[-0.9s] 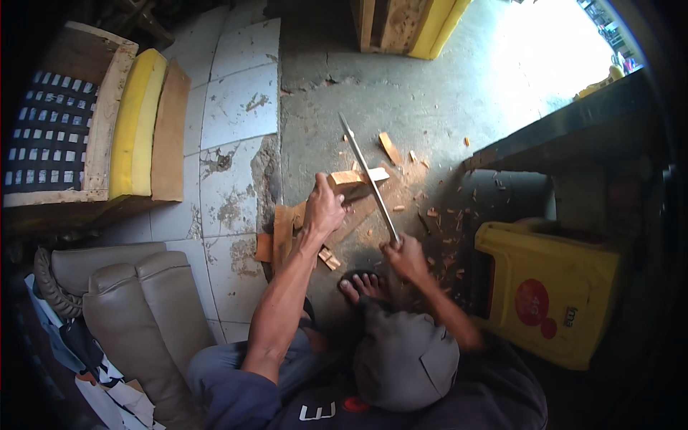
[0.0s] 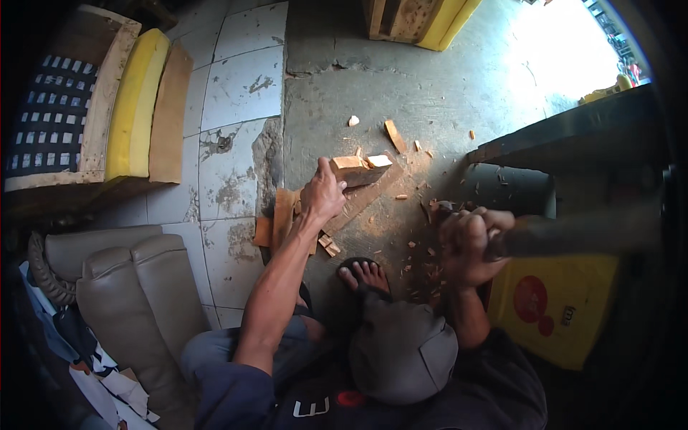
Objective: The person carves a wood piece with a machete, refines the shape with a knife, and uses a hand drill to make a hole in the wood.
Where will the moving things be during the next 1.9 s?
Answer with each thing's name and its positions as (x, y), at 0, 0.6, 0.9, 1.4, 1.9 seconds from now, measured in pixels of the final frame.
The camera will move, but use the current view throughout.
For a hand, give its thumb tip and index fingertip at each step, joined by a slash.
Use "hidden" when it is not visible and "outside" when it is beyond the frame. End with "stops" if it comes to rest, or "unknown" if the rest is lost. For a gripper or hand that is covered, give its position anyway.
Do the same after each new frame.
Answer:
long steel machete: (575, 234) (382, 181) (525, 194) (383, 172) (386, 156)
left hand: (342, 184)/(326, 168) (349, 186)/(335, 169) (349, 188)/(336, 171) (350, 187)/(341, 170) (352, 189)/(341, 172)
right hand: (442, 223)/(443, 231) (392, 238)/(401, 242) (417, 232)/(423, 237) (386, 220)/(393, 229) (394, 226)/(403, 233)

